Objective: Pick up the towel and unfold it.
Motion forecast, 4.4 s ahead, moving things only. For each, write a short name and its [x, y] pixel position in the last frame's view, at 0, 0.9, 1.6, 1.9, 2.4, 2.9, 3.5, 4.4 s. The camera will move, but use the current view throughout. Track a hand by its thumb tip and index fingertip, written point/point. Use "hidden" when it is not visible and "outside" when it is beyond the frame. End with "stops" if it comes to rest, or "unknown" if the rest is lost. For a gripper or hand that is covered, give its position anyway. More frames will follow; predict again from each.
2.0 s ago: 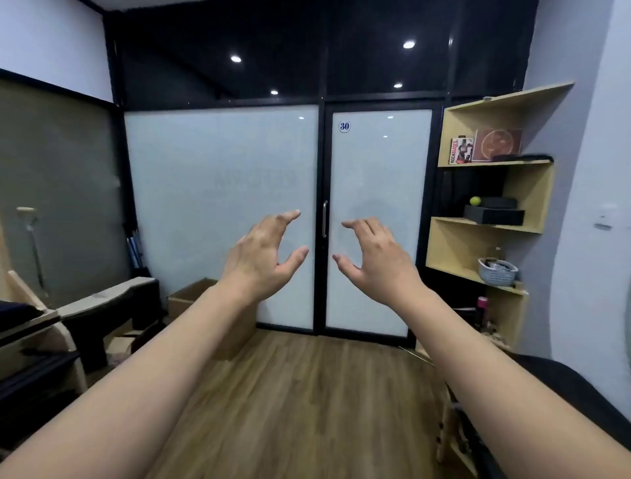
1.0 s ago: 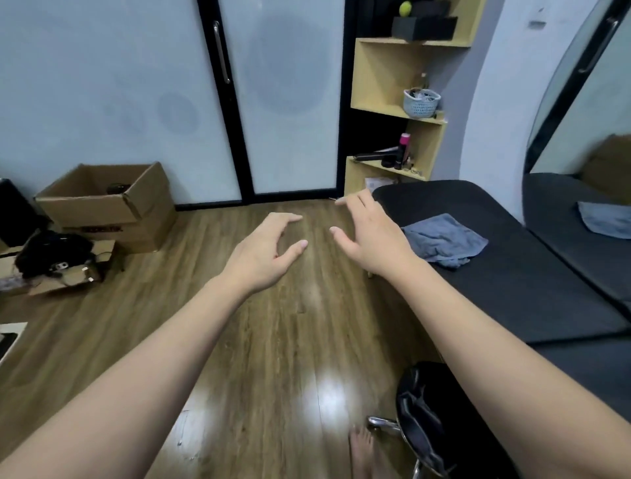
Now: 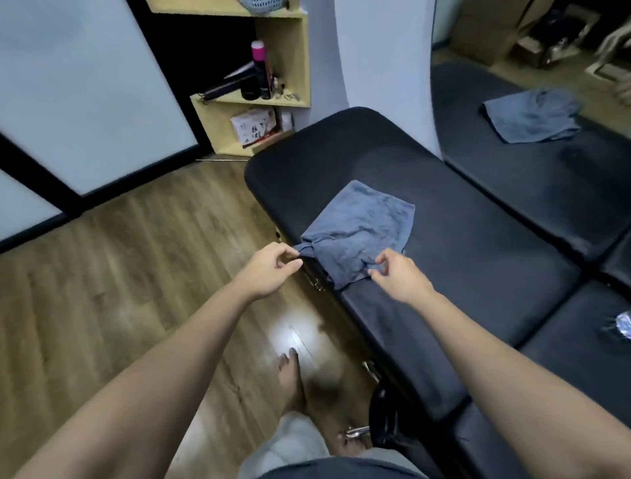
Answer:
blue-grey towel: [357, 232] [358, 232] [353, 228] [357, 216] [360, 220] [358, 216] [349, 224] [340, 201]
left hand: [299, 263]/[298, 259] [320, 237]/[309, 231] [310, 219]/[309, 222] [316, 186]/[312, 191] [313, 231]/[305, 219] [303, 199]/[291, 208] [274, 203]/[275, 216] [257, 173]/[264, 150]
right hand: [370, 270]/[378, 266] [374, 254]/[388, 267] [382, 250]/[385, 247] [420, 186]/[422, 188] [452, 203]/[462, 198] [356, 255]/[358, 253] [421, 223]/[431, 232] [443, 136]/[439, 137]

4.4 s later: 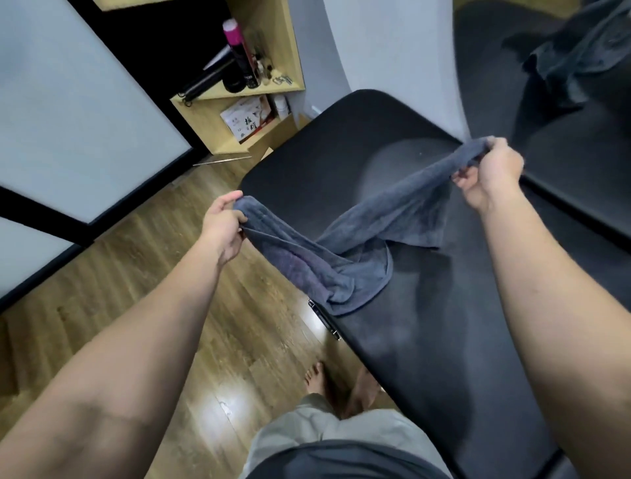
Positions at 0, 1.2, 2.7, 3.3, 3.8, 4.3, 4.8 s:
blue-grey towel: [350, 247] [244, 238] [206, 224] [189, 136] [212, 129] [205, 118] [197, 136]
left hand: [242, 227]/[246, 197] [73, 203]/[83, 196] [151, 133]/[156, 123] [173, 100]/[209, 109] [141, 67]/[169, 119] [87, 78]/[78, 83] [38, 60]/[46, 98]
right hand: [483, 145]/[477, 148] [378, 84]/[371, 91] [170, 100]/[168, 122] outside outside outside outside

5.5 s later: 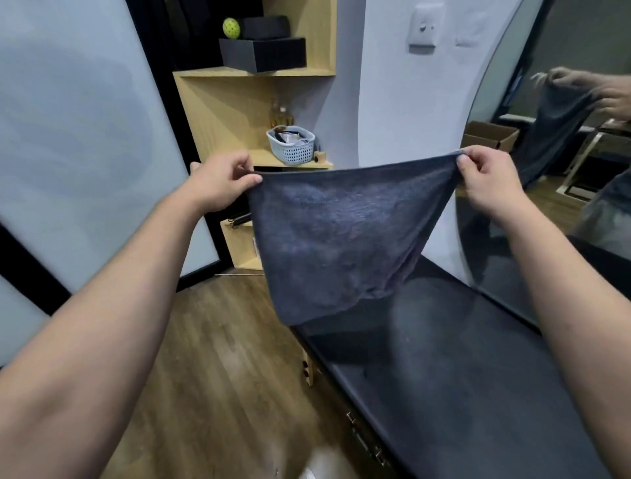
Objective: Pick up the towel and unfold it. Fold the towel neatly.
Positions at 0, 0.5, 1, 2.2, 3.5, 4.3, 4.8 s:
blue-grey towel: [345, 235] [364, 261] [400, 265] [397, 353] [411, 352] [435, 364] [432, 380]
left hand: [260, 177]/[247, 181] [273, 210]/[277, 211] [319, 245]/[315, 242] [335, 309]/[332, 303] [354, 328]/[357, 340] [405, 355]/[381, 351] [409, 377]/[410, 375]
right hand: [462, 156]/[454, 168] [465, 169]/[451, 174] [513, 221]/[497, 225] [476, 329]/[471, 327] [373, 368]/[377, 360] [468, 391]/[484, 400] [452, 409]/[465, 414]

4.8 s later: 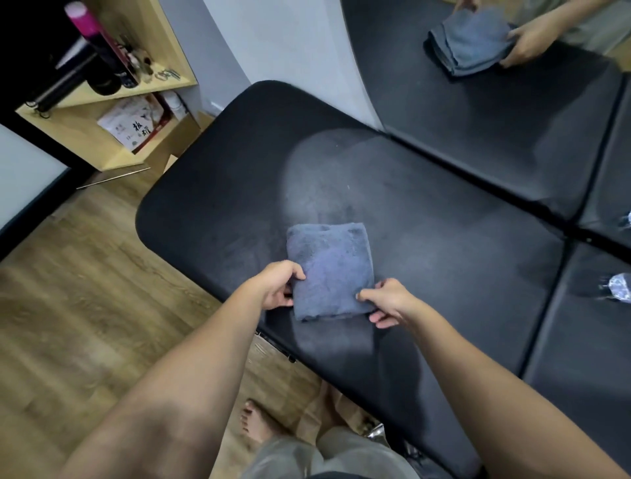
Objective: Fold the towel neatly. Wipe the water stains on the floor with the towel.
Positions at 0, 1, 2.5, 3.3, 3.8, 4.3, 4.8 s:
blue-grey towel: [331, 272] [110, 227] hidden outside outside outside outside
left hand: [304, 279]/[307, 274] [11, 229]/[51, 224] unknown
right hand: [355, 296]/[368, 295] [170, 187]/[160, 187] unknown

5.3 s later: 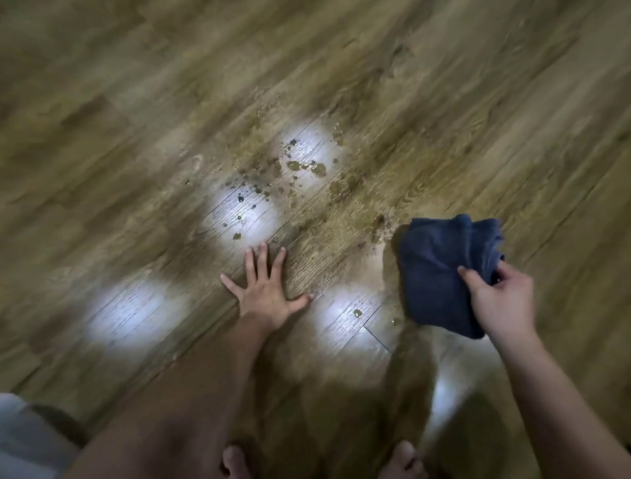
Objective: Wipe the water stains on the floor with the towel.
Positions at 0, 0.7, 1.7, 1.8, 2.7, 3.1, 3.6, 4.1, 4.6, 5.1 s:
blue-grey towel: [449, 274] [400, 294] [426, 254] [390, 257] [392, 244] [376, 305] [371, 306] [265, 226] [326, 280] [267, 209]
left hand: [315, 297]/[280, 248] [316, 298]/[281, 245] [316, 300]/[284, 247] [317, 301]/[284, 247] [313, 312]/[281, 244] [287, 293]/[273, 247] [243, 274]/[177, 233] [237, 278]/[178, 233] [239, 274]/[175, 233] [239, 273]/[174, 233]
right hand: [461, 268]/[464, 273] [362, 299]/[416, 271] [395, 240]/[425, 223] [358, 254]/[381, 225] [360, 240]/[379, 213] [362, 341]/[354, 293] [347, 331]/[351, 289] [235, 246]/[237, 207] [317, 322]/[304, 277] [241, 226]/[241, 189]

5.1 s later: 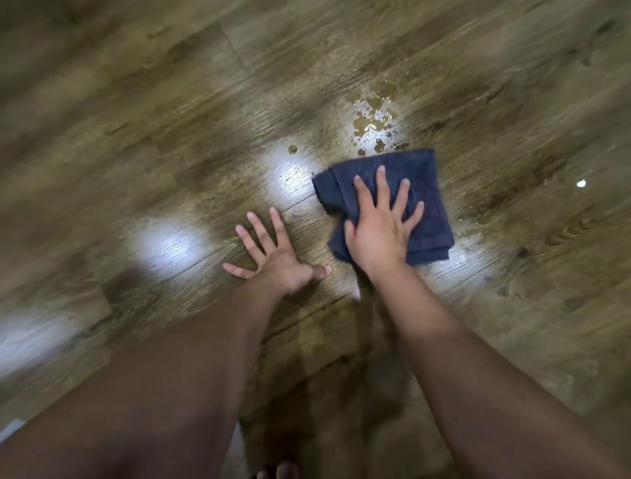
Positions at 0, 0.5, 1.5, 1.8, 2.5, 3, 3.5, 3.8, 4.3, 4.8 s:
blue-grey towel: [386, 206] [411, 265] [414, 259] [345, 163] [338, 207] [316, 67] [321, 198] [324, 142] [308, 122] [311, 146]
left hand: [337, 275]/[272, 210] [334, 275]/[271, 210] [236, 172]/[213, 161] [238, 177]/[215, 164] [232, 181]/[215, 164] [233, 181]/[215, 164] [232, 182]/[215, 166] [232, 181]/[215, 165] [231, 181]/[214, 164] [227, 181]/[215, 164]
right hand: [349, 219]/[360, 175] [387, 306]/[381, 260] [372, 291]/[380, 246] [304, 175]/[321, 131] [315, 257]/[310, 212] [279, 82]/[284, 46] [300, 248]/[287, 210] [300, 173]/[291, 132] [293, 169]/[278, 132] [281, 182]/[280, 135]

